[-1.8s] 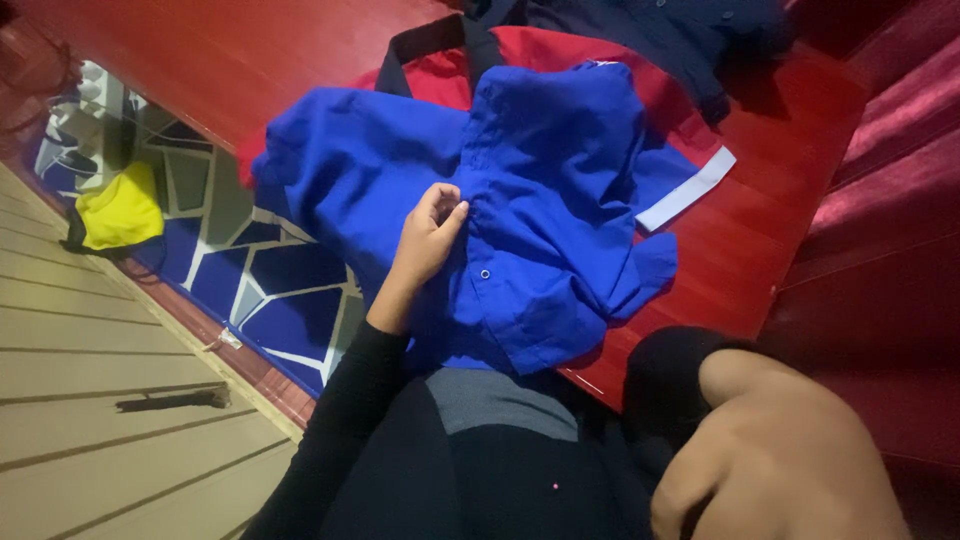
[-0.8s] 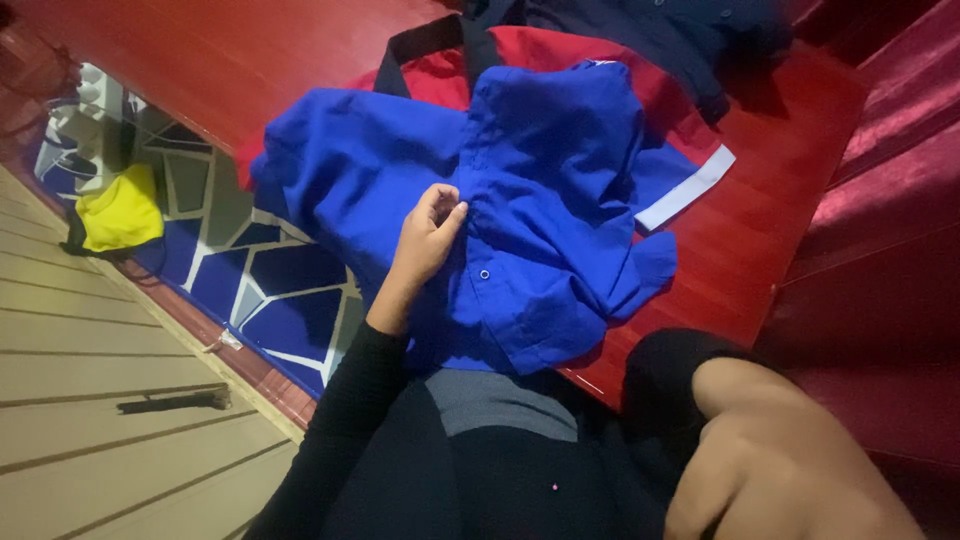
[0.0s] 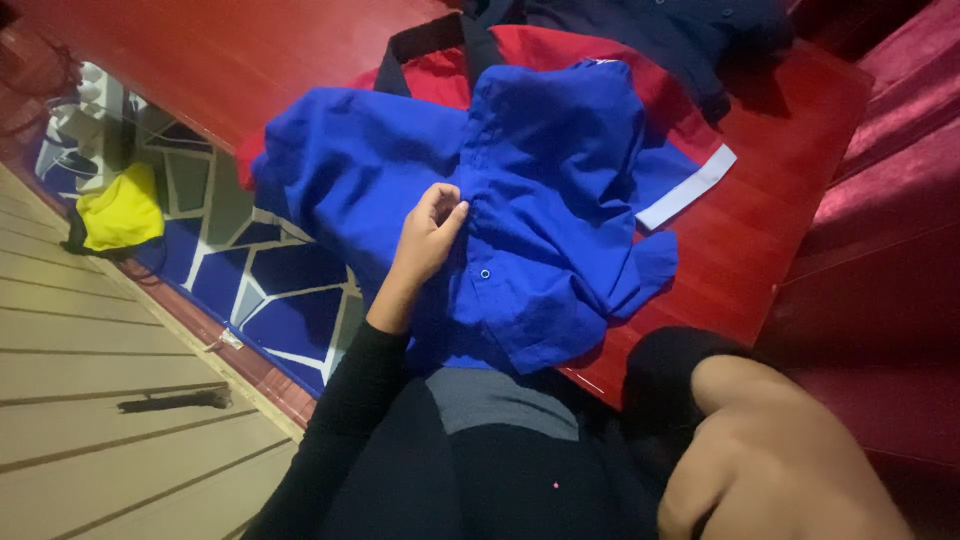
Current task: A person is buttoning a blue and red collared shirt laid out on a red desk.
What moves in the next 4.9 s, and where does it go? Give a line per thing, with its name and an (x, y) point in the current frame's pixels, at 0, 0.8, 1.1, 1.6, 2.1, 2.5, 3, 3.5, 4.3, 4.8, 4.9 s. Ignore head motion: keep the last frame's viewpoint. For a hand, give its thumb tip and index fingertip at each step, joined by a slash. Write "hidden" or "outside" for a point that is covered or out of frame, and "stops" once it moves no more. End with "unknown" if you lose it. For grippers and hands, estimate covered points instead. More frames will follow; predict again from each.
right hand: outside outside/(584, 536) outside/(588, 536) (626, 536)/(633, 527) (646, 510)/(647, 512) (620, 508)/(619, 515) (562, 498)/(576, 495) outside/(565, 510) outside/(538, 517) (461, 291)/(454, 275) (471, 269)/(471, 253)

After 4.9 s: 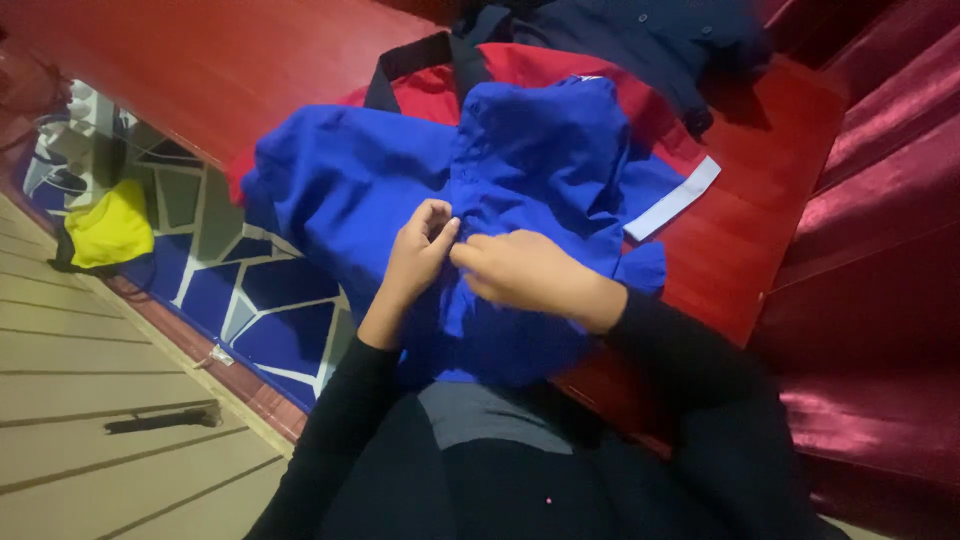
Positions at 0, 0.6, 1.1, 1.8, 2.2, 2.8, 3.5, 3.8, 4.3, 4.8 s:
left hand: (457, 222)/(450, 217) (453, 220)/(447, 216) (453, 218)/(446, 215) (466, 229)/(455, 222) (462, 266)/(455, 257) (470, 296)/(459, 279) (470, 304)/(462, 278) (470, 306)/(462, 279) (473, 313)/(465, 306) (469, 305)/(466, 301)
right hand: (466, 280)/(466, 265) (457, 290)/(460, 267) (469, 298)/(470, 280) (480, 298)/(483, 281) (483, 294)/(487, 282) (488, 294)/(486, 288) (482, 300)/(487, 293) (480, 313)/(483, 297) (481, 314)/(488, 301) (478, 302)/(482, 290)

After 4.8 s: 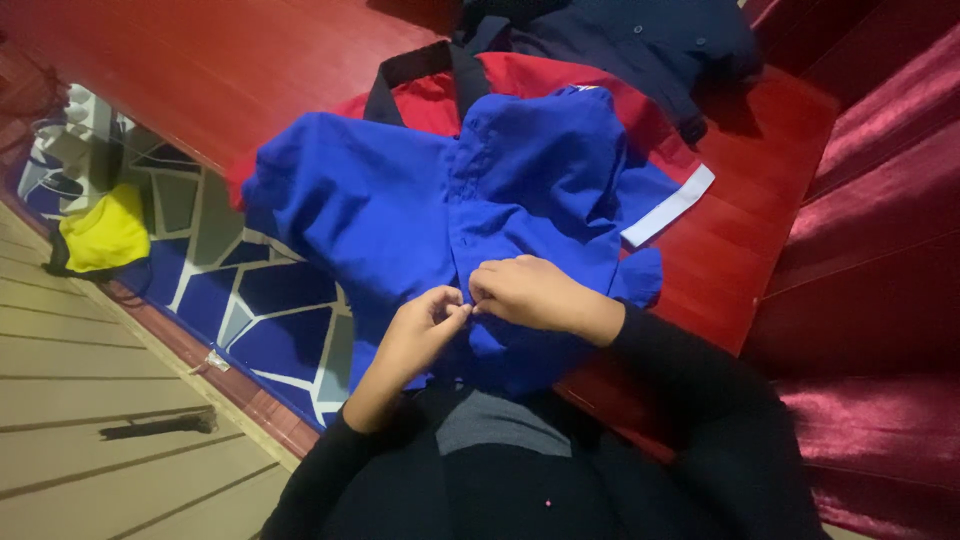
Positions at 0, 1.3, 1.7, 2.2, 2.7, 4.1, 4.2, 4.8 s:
left hand: (468, 311)/(465, 307) (461, 296)/(460, 297) (457, 290)/(459, 295) (459, 293)/(457, 289) (454, 288)/(454, 289) stops
right hand: (477, 309)/(481, 296) (470, 297)/(471, 287) (470, 303)/(469, 286) (469, 294)/(467, 285) (465, 290)/(462, 283) stops

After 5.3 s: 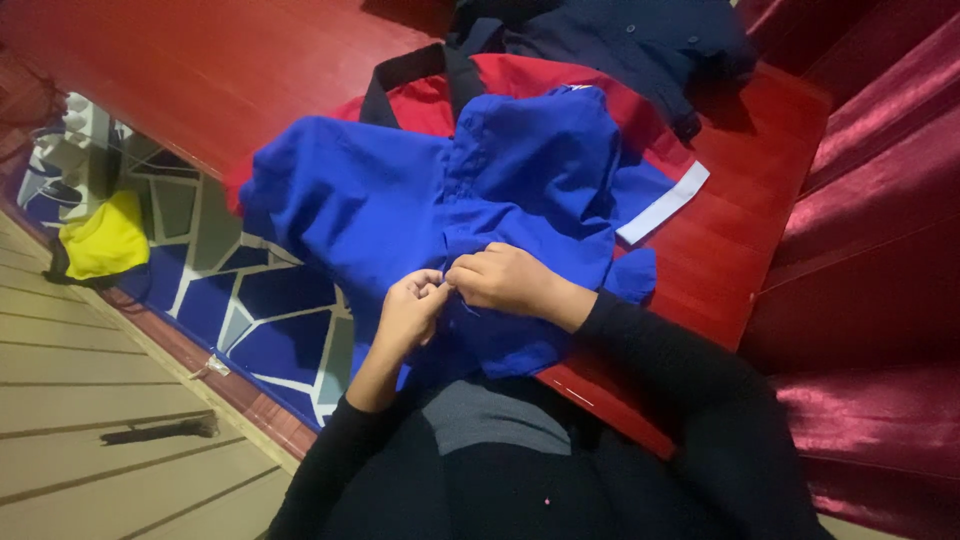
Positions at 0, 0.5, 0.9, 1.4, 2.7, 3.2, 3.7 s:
left hand: (449, 282)/(450, 286) (446, 283)/(448, 286) (443, 285)/(448, 290) (444, 292)/(446, 298) (442, 289)/(438, 295) (447, 281)/(444, 287) (480, 229)/(477, 220)
right hand: (462, 292)/(455, 281) (460, 290)/(454, 281) (459, 294)/(453, 278) (457, 302)/(451, 276) (457, 298)/(460, 284) (459, 289)/(459, 276) (490, 224)/(486, 204)

